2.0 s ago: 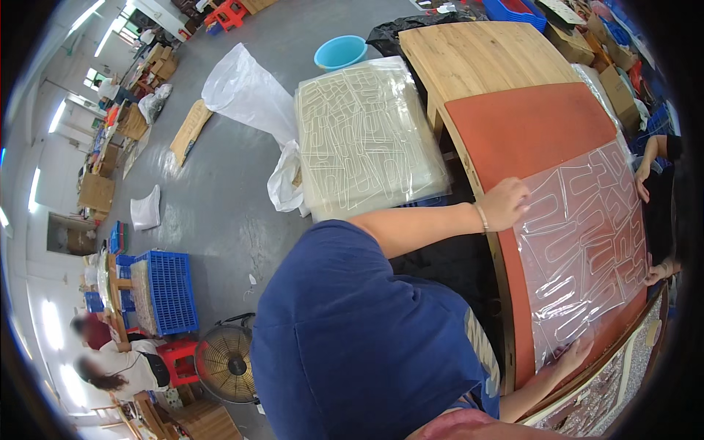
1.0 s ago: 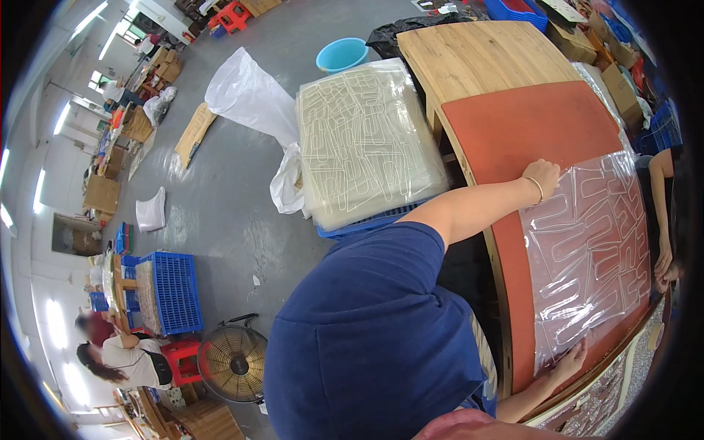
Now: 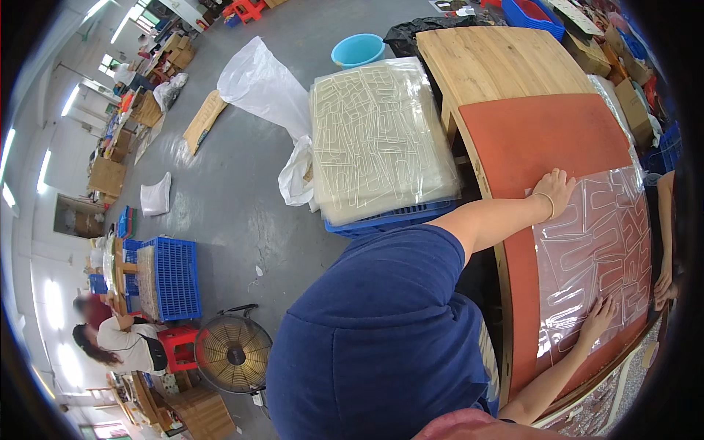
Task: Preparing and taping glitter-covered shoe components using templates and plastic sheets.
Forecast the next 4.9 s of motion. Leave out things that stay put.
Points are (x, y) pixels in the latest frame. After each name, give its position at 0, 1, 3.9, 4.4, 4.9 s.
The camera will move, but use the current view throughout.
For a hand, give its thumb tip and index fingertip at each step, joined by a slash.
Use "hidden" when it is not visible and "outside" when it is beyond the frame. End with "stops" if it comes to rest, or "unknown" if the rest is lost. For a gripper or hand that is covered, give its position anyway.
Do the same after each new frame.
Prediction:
right hand: (601, 302)/(612, 296) (607, 317)/(608, 313) (595, 299)/(603, 297) (613, 241)/(633, 233) (642, 247)/(649, 239)

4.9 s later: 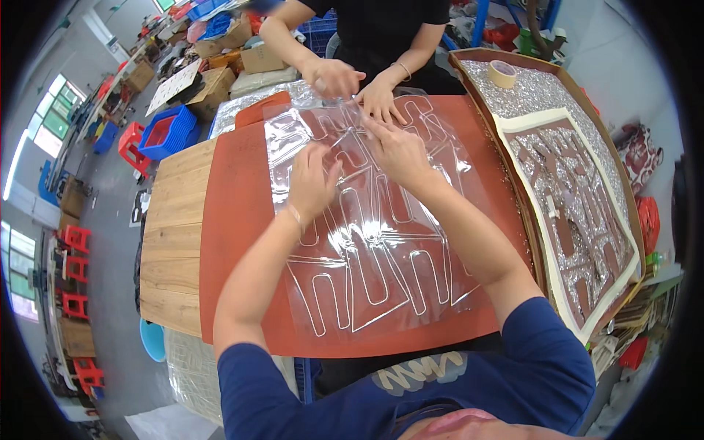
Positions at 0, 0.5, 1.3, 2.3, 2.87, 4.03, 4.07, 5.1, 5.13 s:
plain transparent plastic film: (372, 214) (372, 214) (372, 214) (385, 210) (382, 210) (368, 251) (366, 250) (386, 314) (386, 315)
left hand: (338, 168)/(325, 150) (326, 127)/(314, 113) (302, 153)/(306, 145) (293, 145)/(293, 139) (295, 147)/(295, 134) (285, 265)/(283, 265) (281, 271)/(278, 270) (288, 394)/(287, 393) (285, 391)/(284, 391)
right hand: (376, 139)/(368, 123) (366, 215)/(356, 194) (402, 240)/(392, 224) (399, 239)/(391, 223) (398, 234)/(391, 221) (453, 271)/(445, 259) (452, 277)/(444, 266) (474, 408)/(467, 399) (471, 410)/(467, 400)

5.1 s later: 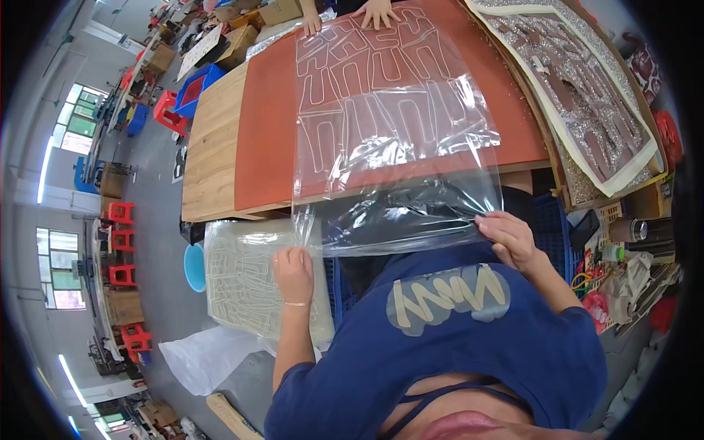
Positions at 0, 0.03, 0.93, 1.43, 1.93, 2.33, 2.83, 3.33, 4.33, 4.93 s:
plain transparent plastic film: (394, 159) (395, 161) (429, 146) (426, 169) (394, 173) (363, 189) (339, 239) (239, 281) (178, 140) (203, 148)
left hand: (305, 255)/(303, 254) (303, 254)/(301, 253) (443, 229)/(453, 200) (360, 219)/(359, 202) (300, 280)/(298, 266) (285, 277)/(282, 267) (187, 340)/(177, 326) (146, 381)/(135, 375) (81, 214)/(88, 207) (177, 192)/(152, 206)
right hand: (492, 244)/(482, 229) (489, 245)/(481, 228) (467, 84)/(453, 60) (456, 113)/(451, 100) (464, 138)/(453, 120) (467, 126)/(456, 110) (433, 230)/(419, 198) (300, 369)/(276, 354) outside (171, 55)/(164, 50)

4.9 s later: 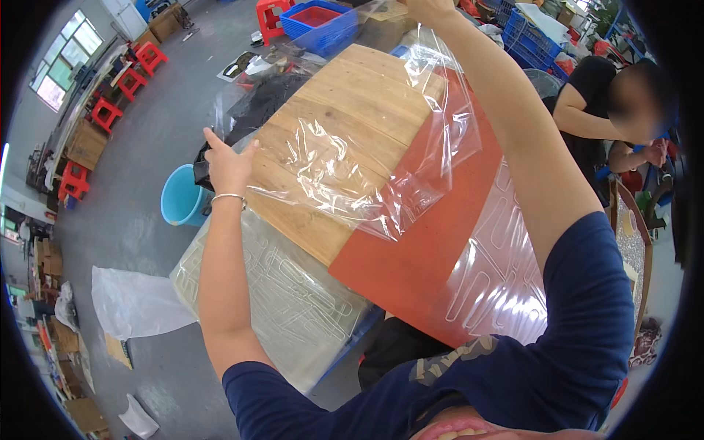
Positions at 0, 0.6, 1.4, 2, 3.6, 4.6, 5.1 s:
plain transparent plastic film: (350, 143) (353, 153) (372, 134) stops
brown cut-out template with masking-tape border: (629, 280) (629, 280) (614, 343) (638, 329) (627, 290) (561, 287) (571, 300)
left hand: (254, 145)/(203, 130) (232, 156)/(202, 148) (499, 344)/(515, 317) (530, 359)/(546, 332) unknown
right hand: outside (470, 177)/(461, 153) (551, 391)/(565, 383) unknown

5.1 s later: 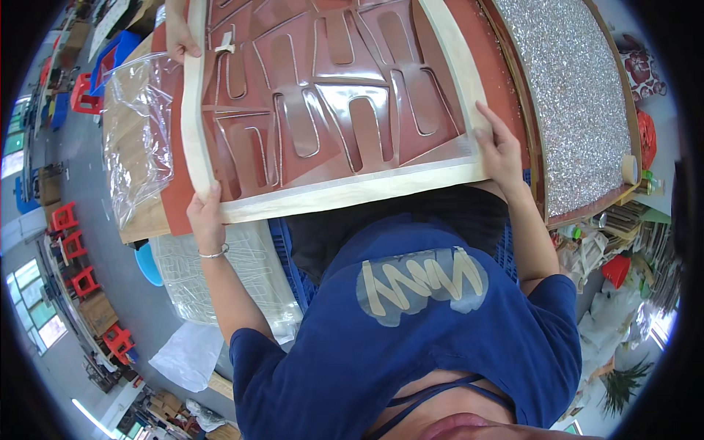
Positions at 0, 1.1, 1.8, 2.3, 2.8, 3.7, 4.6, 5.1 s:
brown cut-out template with masking-tape border: (328, 90) (336, 96) (335, 94) (328, 96) (334, 92) (318, 90) (313, 96) (312, 88)
left hand: (217, 184)/(218, 180) (224, 189)/(223, 187) (225, 188)/(223, 185) (228, 187)/(228, 185) (229, 188)/(228, 184) (235, 185)/(235, 186) (233, 186)/(233, 187) (228, 195)/(227, 208)
right hand: (476, 133)/(479, 102) (474, 143)/(472, 126) (472, 141)/(468, 125) (478, 140)/(473, 124) (474, 139)/(468, 124) (457, 148)/(459, 118) (292, 221)/(267, 163) (289, 218)/(268, 167)

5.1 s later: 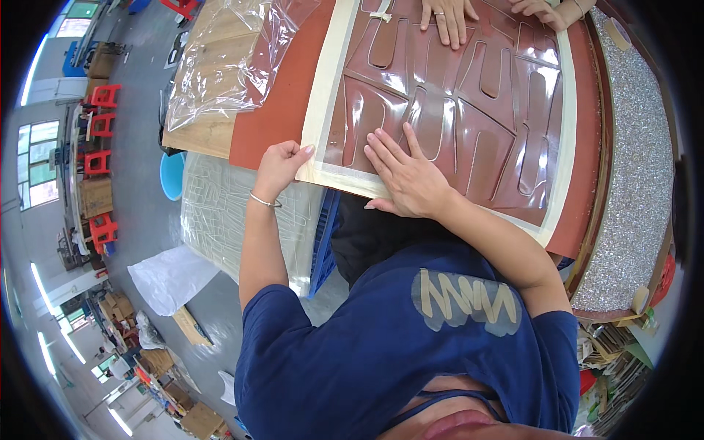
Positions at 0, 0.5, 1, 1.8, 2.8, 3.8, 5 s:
brown cut-out template with masking-tape border: (451, 99) (458, 85) (458, 85) (451, 73) (454, 76) (455, 74) (466, 88)
left hand: (311, 152)/(303, 163) (376, 122)/(364, 88) (336, 103)/(324, 84) (335, 58)/(335, 68) (329, 72)/(325, 72) (331, 74)/(327, 72) (316, 134)/(319, 120)
right hand: (370, 205)/(372, 147) (381, 201)/(371, 169) (359, 109)/(364, 68) (362, 125)/(351, 81) (506, 40)/(527, 29) (439, 113)/(462, 77) (490, 211)/(515, 175)

